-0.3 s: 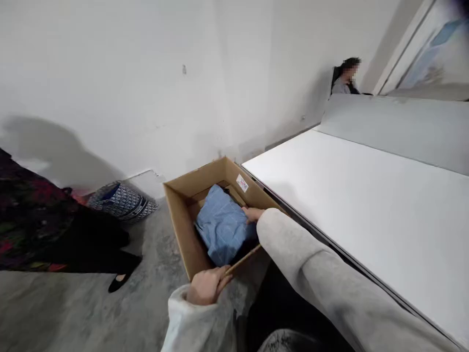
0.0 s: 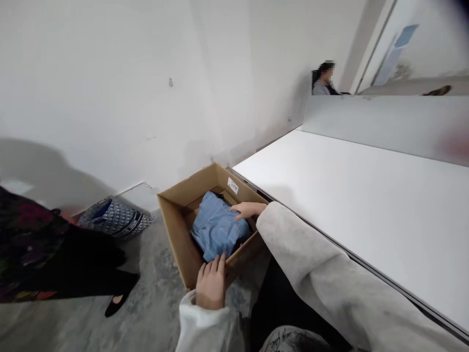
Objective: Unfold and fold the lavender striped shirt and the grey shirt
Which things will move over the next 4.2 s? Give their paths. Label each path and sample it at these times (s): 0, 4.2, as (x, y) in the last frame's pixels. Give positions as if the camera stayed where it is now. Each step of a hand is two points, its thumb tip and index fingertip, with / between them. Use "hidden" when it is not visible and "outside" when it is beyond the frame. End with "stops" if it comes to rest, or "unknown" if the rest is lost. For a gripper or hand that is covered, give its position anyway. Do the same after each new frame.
left hand: (223, 266)/(227, 255) (443, 107)/(434, 99)
right hand: (234, 221)/(229, 214) outside

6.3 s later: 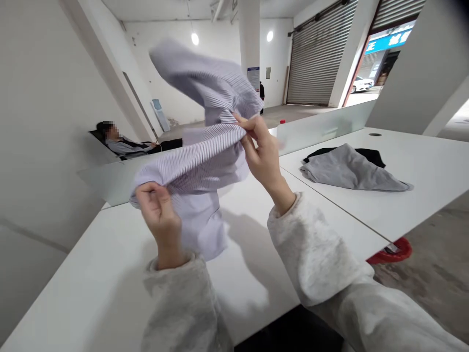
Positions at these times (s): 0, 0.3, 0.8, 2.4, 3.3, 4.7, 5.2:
lavender striped shirt: (205, 152) (211, 215) (214, 222) (234, 208) (242, 209) (271, 178) (265, 172)
left hand: (162, 186)/(169, 184) (184, 218)/(181, 226) (190, 208)/(184, 203) (222, 194)/(227, 171) (191, 193)/(195, 186) (208, 209)/(207, 213) unknown
right hand: (242, 136)/(232, 135) (243, 192)/(245, 198) (226, 207)/(220, 209) (241, 170)/(249, 174) (278, 176)/(268, 177) (323, 108)/(317, 110) unknown

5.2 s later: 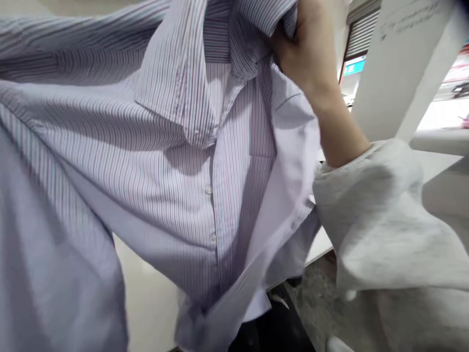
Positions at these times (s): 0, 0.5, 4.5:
lavender striped shirt: (198, 176) (193, 245) (212, 238)
right hand: (273, 12)/(253, 18) (210, 172)/(212, 161) (406, 175)/(406, 170)

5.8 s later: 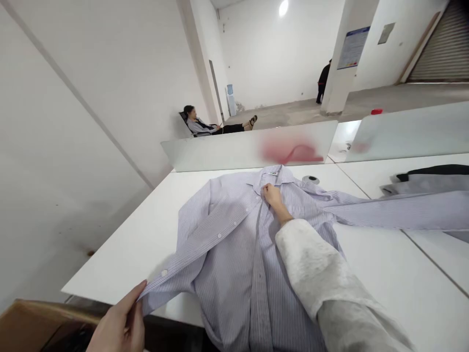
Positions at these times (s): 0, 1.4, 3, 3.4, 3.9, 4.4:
lavender striped shirt: (245, 249) (257, 249) (250, 262) (250, 253) stops
left hand: (141, 300)/(143, 284) (194, 255)/(188, 249) unknown
right hand: (263, 188)/(263, 190) (271, 186)/(267, 180) (262, 193)/(259, 189) (271, 193)/(262, 195) (276, 190)/(268, 188) (271, 191)/(270, 185)

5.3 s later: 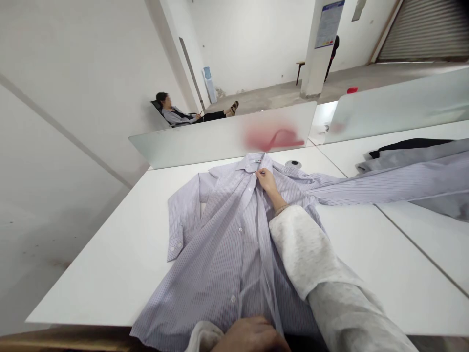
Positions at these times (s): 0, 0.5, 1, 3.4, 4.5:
lavender striped shirt: (238, 244) (239, 245) (239, 243) (242, 243) (236, 233)
left hand: outside outside (242, 323)/(254, 306) (104, 243)/(103, 234) (195, 223)/(199, 211)
right hand: (257, 173)/(255, 174) (253, 176)/(252, 176) (250, 179)/(247, 180) (248, 181)/(250, 179) (247, 166)/(250, 161)

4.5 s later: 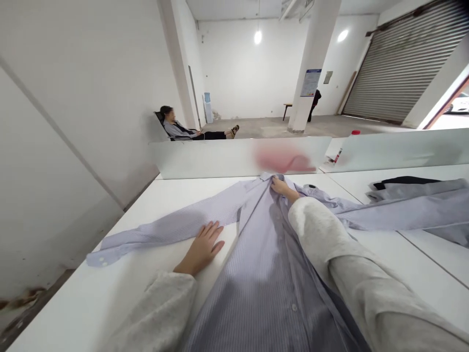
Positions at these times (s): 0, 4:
lavender striped shirt: (264, 256) (285, 269)
left hand: (224, 243)/(224, 229) (223, 320)/(217, 316)

